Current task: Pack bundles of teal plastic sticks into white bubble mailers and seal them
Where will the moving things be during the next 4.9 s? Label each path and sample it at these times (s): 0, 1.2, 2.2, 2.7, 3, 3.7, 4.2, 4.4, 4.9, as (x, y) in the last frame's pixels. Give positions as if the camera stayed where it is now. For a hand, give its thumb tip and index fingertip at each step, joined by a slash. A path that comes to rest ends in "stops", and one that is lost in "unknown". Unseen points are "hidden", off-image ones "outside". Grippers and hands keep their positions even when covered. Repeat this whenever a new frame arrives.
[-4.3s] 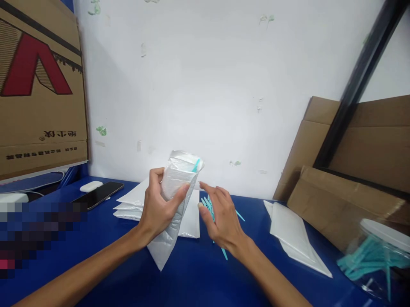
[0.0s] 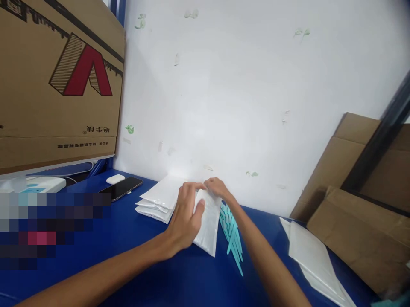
white bubble mailer: (206, 220) (204, 209) stops
bundle of teal plastic sticks: (231, 235) (231, 235) (246, 247) (258, 239) (270, 231) (254, 218) (237, 204) (232, 207) (216, 225)
left hand: (203, 200)/(207, 191) (210, 238)/(218, 225) (212, 239)/(219, 220) (212, 239)/(219, 220) (213, 239)/(219, 221) (218, 237)/(219, 223) (218, 218)/(218, 190) (211, 201)/(205, 167) (214, 200)/(226, 192)
right hand: (207, 183)/(208, 188) (278, 214)/(282, 220) (236, 239)/(240, 235) (255, 239)/(251, 240) (256, 224)/(261, 230) unknown

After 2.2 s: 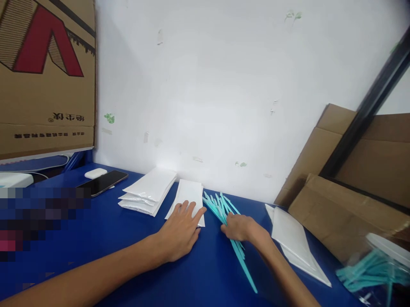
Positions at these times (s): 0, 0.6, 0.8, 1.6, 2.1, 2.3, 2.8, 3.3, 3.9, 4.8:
bundle of teal plastic sticks: (231, 234) (242, 226) (253, 217) (237, 206) (216, 191) (210, 195) (194, 215) hidden hidden (205, 222)
left hand: (199, 228)/(206, 210) (199, 228)/(207, 210) (200, 229)/(206, 211) (204, 226)/(206, 212) (203, 208)/(204, 180) (195, 191)/(188, 156) (199, 189)/(212, 181) (203, 199)/(198, 168) (214, 218)/(218, 200) (210, 206)/(207, 217)
right hand: (223, 226)/(227, 223) (241, 225)/(237, 226) (242, 211)/(247, 217) unknown

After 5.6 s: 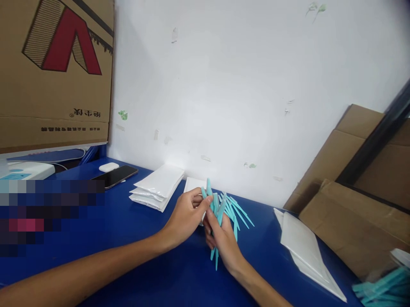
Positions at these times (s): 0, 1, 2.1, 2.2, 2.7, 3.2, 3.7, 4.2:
bundle of teal plastic sticks: (215, 217) (218, 221) (217, 220) (218, 220) (228, 211) (250, 199) (245, 199) hidden
single teal plastic stick: hidden hidden hidden hidden hidden (237, 243) (241, 255) (237, 235)
left hand: (215, 198)/(209, 206) (215, 200)/(212, 187) (216, 203)/(212, 205) (216, 203)/(213, 205) (214, 205)/(219, 205) (229, 288)/(252, 281) (227, 292)/(231, 299) (221, 225)/(230, 232)
right hand: (208, 209)/(206, 220) (214, 210)/(212, 224) (213, 211)/(207, 217) (212, 211)/(207, 215) (222, 201)/(220, 214) (245, 189)/(244, 203) (238, 191)/(239, 204) unknown

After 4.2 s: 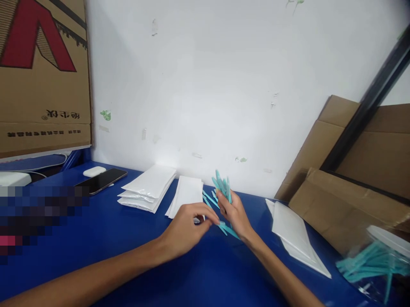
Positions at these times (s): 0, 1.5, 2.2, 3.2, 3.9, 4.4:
bundle of teal plastic sticks: hidden (207, 211) (201, 204) (198, 208) (197, 219) (201, 216)
left hand: (211, 221)/(221, 226) (215, 213)/(212, 202) (212, 202)/(215, 205) (213, 210)/(206, 214) (214, 217)/(210, 225) unknown

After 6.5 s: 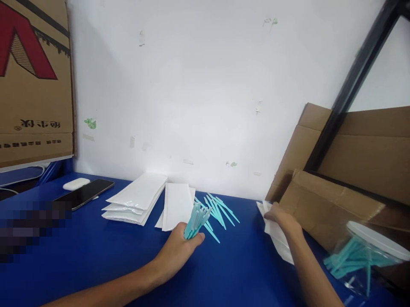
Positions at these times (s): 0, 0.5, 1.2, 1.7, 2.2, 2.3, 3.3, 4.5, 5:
white bubble mailer: (279, 232) (275, 229) (263, 221) (260, 238) (244, 251) (243, 251) (253, 247) hidden (255, 249)
bundle of teal plastic sticks: hidden hidden (190, 212) (184, 206) (187, 212) (186, 212) (191, 215) (197, 218) (196, 224)

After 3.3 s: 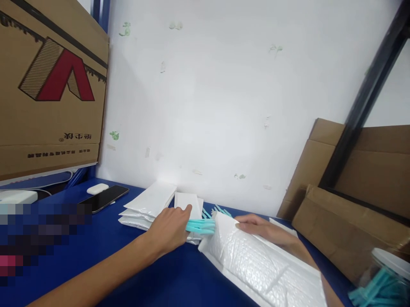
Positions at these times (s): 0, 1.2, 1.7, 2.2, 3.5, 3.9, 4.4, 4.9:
white bubble mailer: (263, 264) hidden (265, 266) (263, 261) (220, 277) (228, 261) (228, 223) (208, 256)
bundle of teal plastic sticks: (200, 226) (206, 229) (205, 235) (206, 231) hidden (197, 206) (250, 186) hidden
left hand: (185, 228)/(187, 218) (198, 218)/(188, 224) (199, 223)/(190, 229) (196, 216)/(187, 228) (198, 222)/(203, 222) (187, 213)/(195, 197) (210, 232)/(213, 209) (207, 219)/(212, 223)

